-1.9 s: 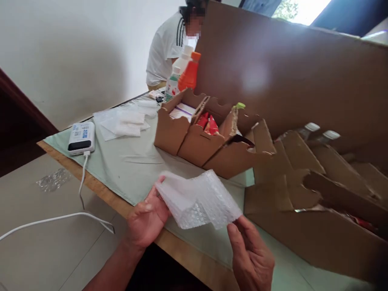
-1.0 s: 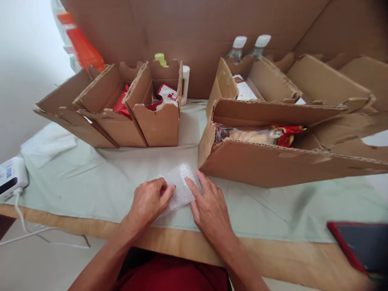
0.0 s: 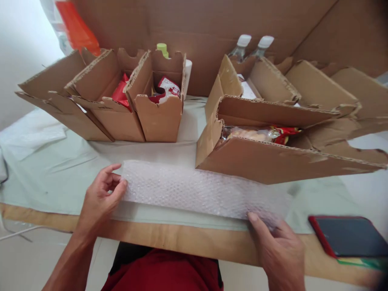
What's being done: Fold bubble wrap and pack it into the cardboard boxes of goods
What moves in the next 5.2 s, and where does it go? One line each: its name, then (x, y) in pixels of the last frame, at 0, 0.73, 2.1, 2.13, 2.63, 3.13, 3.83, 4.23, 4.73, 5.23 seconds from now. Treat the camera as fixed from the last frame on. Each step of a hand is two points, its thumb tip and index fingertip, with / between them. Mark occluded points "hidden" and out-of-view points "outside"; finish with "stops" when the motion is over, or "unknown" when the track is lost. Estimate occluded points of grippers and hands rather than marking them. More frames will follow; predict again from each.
bubble wrap strip: (200, 192) (191, 191) (185, 219) (184, 219) (172, 214) (172, 188) (169, 183) (170, 181) (169, 183) (165, 186)
left hand: (127, 181)/(121, 167) (166, 185)/(169, 182) (169, 147)/(175, 143) (173, 147)/(178, 142) (127, 261)/(159, 234) (154, 207)/(158, 185) (153, 215)/(161, 206) (158, 217)/(163, 204) (158, 208)/(161, 194) (158, 195)/(158, 181)
right hand: (249, 209)/(250, 211) (180, 200)/(173, 188) unknown

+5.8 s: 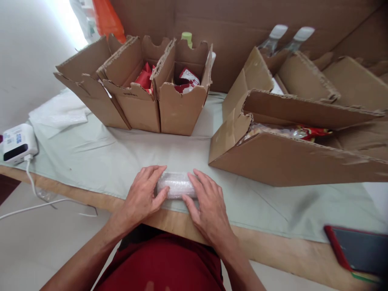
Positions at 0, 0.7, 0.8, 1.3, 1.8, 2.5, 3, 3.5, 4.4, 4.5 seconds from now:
bubble wrap strip: (177, 185) (179, 189) (191, 190) (274, 229) (301, 200) (333, 166) (337, 164) (346, 176) (279, 195) (284, 188)
cardboard box with cracker packet: (300, 144) (300, 144) (300, 144) (300, 144) (305, 164) (305, 153) (306, 156) (320, 159) (273, 183) (276, 177)
left hand: (166, 183)/(169, 167) (174, 186)/(172, 166) (183, 187)/(177, 168) (224, 190)/(240, 167) (254, 174)/(289, 177) (258, 164)/(287, 144) (251, 178)/(238, 139) (221, 188)/(208, 143) (204, 199)/(190, 165) (208, 203)/(198, 168)
right hand: (186, 193)/(186, 176) (204, 210)/(198, 192) (195, 213)/(188, 191) (282, 235)/(278, 219) unknown

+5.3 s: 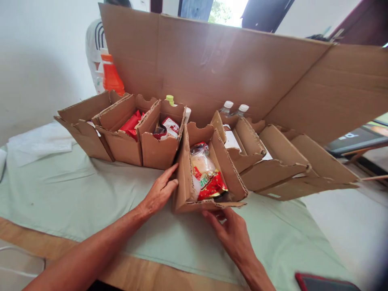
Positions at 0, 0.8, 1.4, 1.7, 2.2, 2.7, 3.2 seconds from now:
cardboard box with cracker packet: (207, 174) (198, 134) stops
cardboard box with dark red pouch: (162, 134) (162, 134) (163, 136) (160, 142) (202, 221) (206, 192) (223, 182)
left hand: (176, 181)/(180, 164) (186, 206)/(192, 178) (203, 272)/(209, 244) (167, 288)/(178, 277) (121, 222)/(123, 199) (159, 205)/(161, 190) (167, 208)/(166, 181)
right hand: (207, 208)/(209, 212) (199, 185)/(194, 182) (169, 153)/(172, 134) (165, 160)/(160, 162) (271, 244)/(271, 218) (226, 231)/(226, 220) (223, 214)/(225, 213)

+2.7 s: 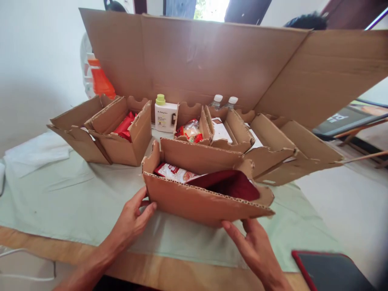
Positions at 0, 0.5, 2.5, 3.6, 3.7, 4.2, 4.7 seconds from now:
cardboard box with dark red pouch: (203, 184) (218, 172) (217, 164) stops
bubble wrap strip: hidden hidden (75, 181) (173, 225) (173, 225) (170, 225) (166, 227)
left hand: (157, 200)/(159, 186) (167, 203)/(164, 178) (63, 196)/(74, 197) (136, 207)/(135, 185) (136, 209)/(137, 190) (146, 206)/(146, 194) (135, 206)/(140, 195)
right hand: (223, 217)/(223, 208) (220, 203)/(222, 202) (142, 240)/(144, 219) (221, 230)/(240, 214) (218, 231)/(228, 212) (191, 234)/(192, 212) (205, 216)/(208, 212)

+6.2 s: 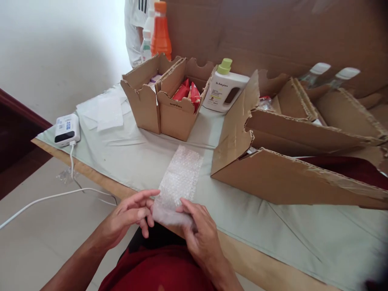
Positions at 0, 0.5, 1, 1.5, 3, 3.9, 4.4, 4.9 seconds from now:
bubble wrap strip: (178, 188) (183, 180) (180, 178) (182, 178) (181, 181) (179, 193) (183, 189) (178, 194)
left hand: (147, 210)/(160, 192) (162, 190)/(165, 174) (164, 202)/(174, 194) (170, 193)/(174, 178) (171, 180)/(175, 166) (165, 198)/(176, 181) (158, 191)/(169, 171) (147, 200)/(163, 191)
right hand: (188, 219)/(179, 203) (198, 206)/(202, 191) (186, 200)/(176, 198) (187, 198)/(180, 192) (186, 194)/(182, 186) (190, 173)/(185, 172) (202, 169)/(197, 169) (199, 172)/(194, 165)

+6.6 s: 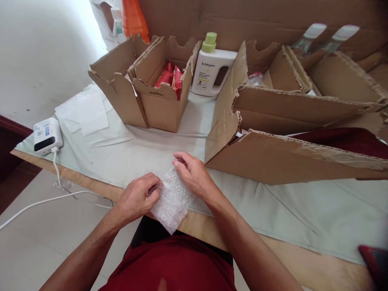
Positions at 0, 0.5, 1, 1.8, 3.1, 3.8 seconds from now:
bubble wrap strip: (173, 196) (178, 186) (177, 182) (178, 182) (194, 196) (283, 245)
left hand: (154, 189)/(160, 191) (156, 188)/(163, 186) (153, 200)/(162, 180) (162, 191)/(172, 174) (187, 202)/(195, 194) (250, 192)/(280, 171)
right hand: (177, 161)/(170, 157) (166, 218)/(163, 202) (175, 202)/(165, 198) (181, 191)/(174, 185) (197, 219)/(200, 183) (320, 246)/(308, 244)

